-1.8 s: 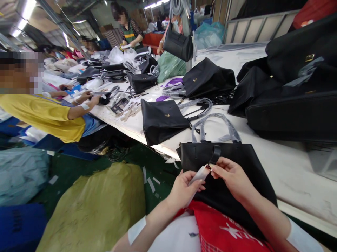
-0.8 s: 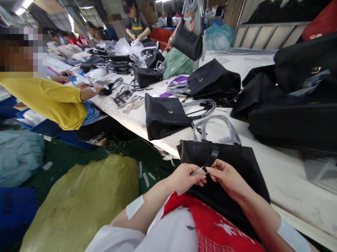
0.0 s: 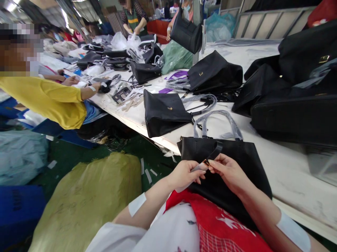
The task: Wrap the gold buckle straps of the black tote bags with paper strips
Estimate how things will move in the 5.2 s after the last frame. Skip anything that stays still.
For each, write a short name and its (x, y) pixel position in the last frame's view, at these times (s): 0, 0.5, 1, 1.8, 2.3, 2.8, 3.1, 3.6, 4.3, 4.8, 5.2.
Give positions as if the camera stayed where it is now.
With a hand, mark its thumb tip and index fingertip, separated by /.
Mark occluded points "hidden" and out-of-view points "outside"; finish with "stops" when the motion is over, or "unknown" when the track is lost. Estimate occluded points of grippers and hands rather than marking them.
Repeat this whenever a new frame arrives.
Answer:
white paper strip: (195, 172) (195, 174) (198, 169) (201, 168) (198, 172) (197, 173) (195, 176) (195, 176) (196, 175) (202, 179) (215, 182)
left hand: (206, 172)/(204, 175) (206, 167)/(209, 170) (202, 163)/(208, 167) (208, 167)/(210, 168) (209, 169)/(209, 172) (210, 167)/(210, 169) (208, 168)/(209, 168) (209, 167)/(213, 170) (209, 169)/(209, 169) (217, 152)/(213, 155) (218, 153)/(213, 155)
right hand: (209, 161)/(212, 164) (211, 161)/(215, 165) (210, 160)/(213, 164) (211, 161)/(214, 165) (215, 156)/(217, 165) (216, 156)/(218, 165) (210, 165)/(214, 168) (209, 164)/(213, 166) (214, 168)/(209, 169) (216, 168)/(214, 170) (218, 165)/(217, 168)

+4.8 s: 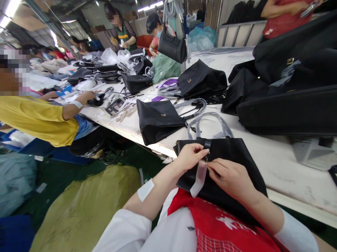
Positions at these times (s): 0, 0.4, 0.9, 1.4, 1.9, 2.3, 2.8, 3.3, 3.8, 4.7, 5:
white paper strip: (200, 178) (211, 180) (219, 185) (217, 181) (217, 179) (199, 177) (192, 173) (194, 176) (194, 171) (196, 165) (195, 164)
left hand: (210, 151)/(207, 155) (211, 152)/(207, 155) (212, 154)/(206, 155) (212, 155)/(208, 156) (212, 155)/(206, 157) (199, 153)/(204, 155) (195, 161)/(199, 162) (196, 160)/(198, 162) (197, 155)/(199, 156) (202, 149)/(202, 155) (205, 147)/(204, 153)
right hand: (211, 167)/(210, 169) (213, 163)/(212, 167) (215, 162)/(211, 162) (215, 161)/(211, 163) (213, 161)/(210, 164) (203, 155)/(206, 161) (201, 152)/(203, 158) (201, 153)/(207, 160) (202, 151)/(208, 160) (210, 151)/(204, 149) (215, 153)/(209, 145)

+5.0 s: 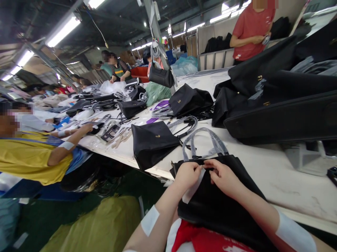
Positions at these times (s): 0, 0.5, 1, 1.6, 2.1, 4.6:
black tote bag with buckle strap: (219, 195) (218, 194) (219, 195) (216, 185) (216, 187) (220, 190)
white paper strip: (194, 186) (195, 186) (200, 189) (206, 176) (197, 187) (201, 183)
left hand: (201, 166)/(201, 172) (205, 162)/(202, 166) (211, 169)/(212, 182) (209, 169)/(209, 179) (207, 167)/(207, 170) (208, 166)/(210, 171)
right hand: (212, 171)/(205, 163) (214, 170)/(207, 167) (214, 171)/(209, 171) (211, 169)/(209, 174) unknown

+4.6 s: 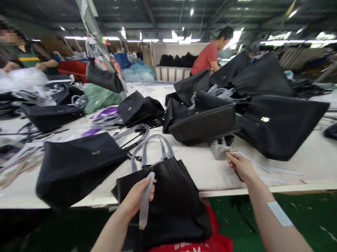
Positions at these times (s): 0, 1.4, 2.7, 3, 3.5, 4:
black tote bag with buckle strap: (163, 200) (161, 207) (162, 206) (163, 205) (164, 206) (155, 196)
white paper strip: (145, 200) (143, 197) (140, 221) (142, 217) (147, 194) (142, 207)
left hand: (152, 177)/(156, 182) (144, 186)/(154, 193) (147, 188)/(154, 197) (147, 189)/(152, 190) (151, 202)/(153, 183) unknown

